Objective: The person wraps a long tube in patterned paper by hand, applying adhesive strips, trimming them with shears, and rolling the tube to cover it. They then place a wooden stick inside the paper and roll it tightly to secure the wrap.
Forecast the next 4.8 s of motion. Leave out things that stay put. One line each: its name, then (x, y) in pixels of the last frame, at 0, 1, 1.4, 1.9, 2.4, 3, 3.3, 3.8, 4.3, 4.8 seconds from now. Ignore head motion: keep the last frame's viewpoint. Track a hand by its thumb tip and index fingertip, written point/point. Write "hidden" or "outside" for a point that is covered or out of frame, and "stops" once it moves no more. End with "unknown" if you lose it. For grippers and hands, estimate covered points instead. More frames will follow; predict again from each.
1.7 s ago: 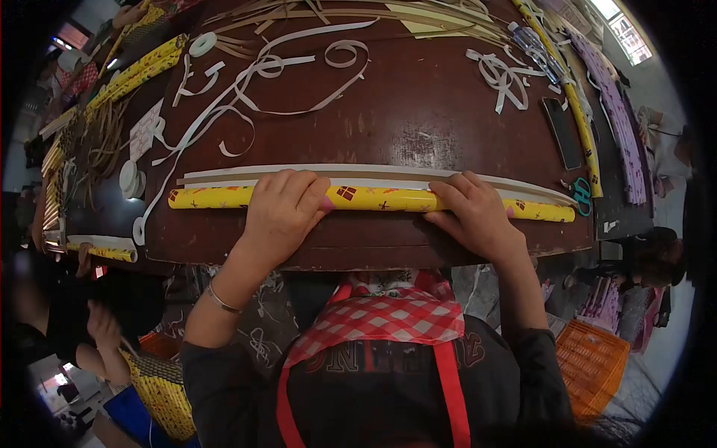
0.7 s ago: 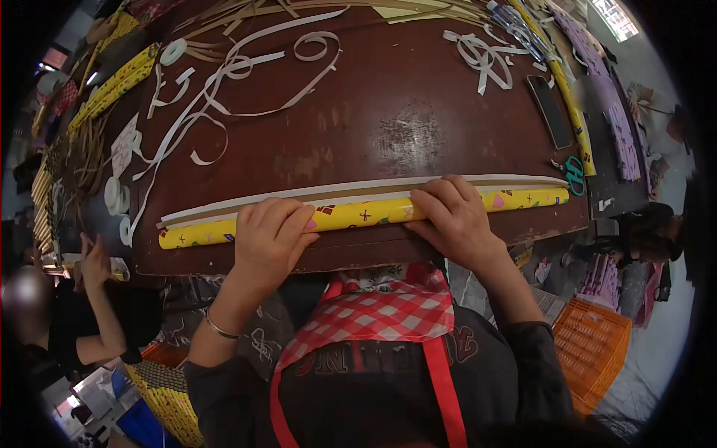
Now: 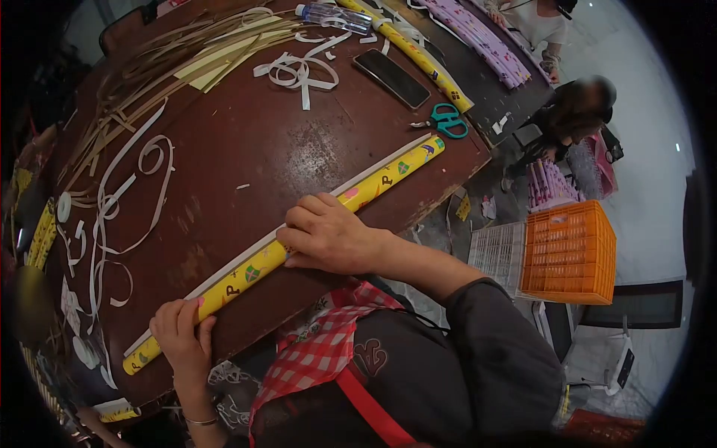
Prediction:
tube wrapped in yellow patterned paper: (282, 245) (284, 256) (312, 257) (303, 237) (300, 232) (312, 226) (299, 233) (278, 247) (276, 247) (247, 268)
left hand: (208, 319)/(195, 301) (209, 327)/(187, 312) (214, 340)/(194, 324) (195, 319)/(182, 300) (243, 281)/(244, 254) (242, 282)/(243, 255) (241, 281)/(243, 254) (243, 282)/(246, 254) (241, 283)/(246, 252) (274, 286)/(250, 251)
right hand: (293, 262)/(286, 239) (295, 275)/(294, 247) (299, 284)/(309, 257) (285, 271)/(288, 252) (289, 262)/(274, 232) (397, 188)/(411, 152) (417, 174)/(436, 144) (309, 277)/(289, 232) (311, 340)/(283, 314) (297, 252)/(273, 233)

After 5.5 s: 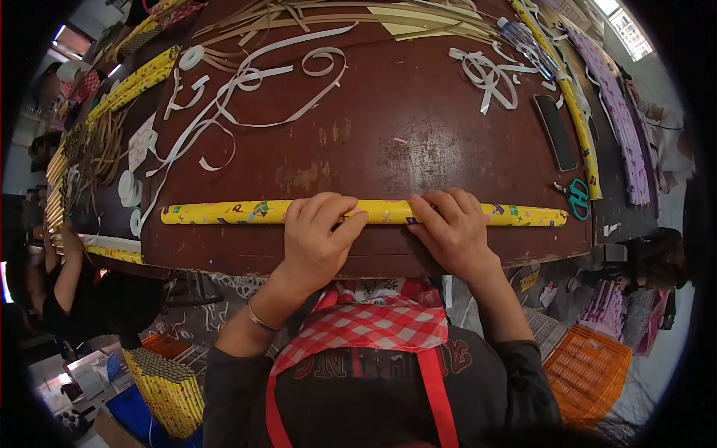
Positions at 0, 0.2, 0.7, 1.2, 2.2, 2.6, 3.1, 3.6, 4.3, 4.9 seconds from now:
tube wrapped in yellow patterned paper: (373, 212) (374, 211) (360, 210) (345, 211) (336, 209) stops
left hand: (353, 228)/(361, 216) (355, 228)/(363, 216) (411, 236)/(410, 184) (327, 242)/(287, 192) (266, 225)/(263, 209) (268, 227)/(263, 214) (288, 232)/(279, 213) (325, 228)/(307, 183) (245, 225)/(232, 200) (203, 225)/(183, 202)

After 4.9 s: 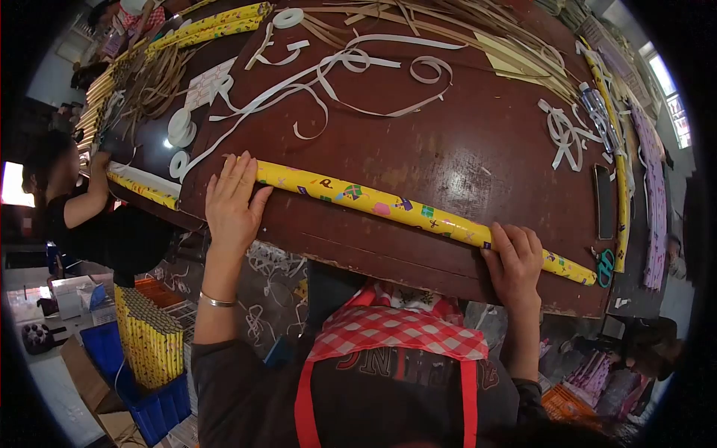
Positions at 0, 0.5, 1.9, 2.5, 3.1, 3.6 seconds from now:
tube wrapped in yellow patterned paper: (418, 215) (419, 215) (420, 216) (416, 217) (416, 217) (391, 220)
left hand: (266, 189)/(252, 159) (240, 186)/(212, 165) (260, 194)/(254, 170) (299, 211)/(292, 179) (281, 210)/(277, 181) (181, 207)/(207, 177)
right hand: (487, 250)/(494, 225) (487, 250)/(495, 225) (486, 250)/(494, 225) (487, 251)/(493, 227) (487, 251)/(494, 225) (493, 259)/(504, 239)

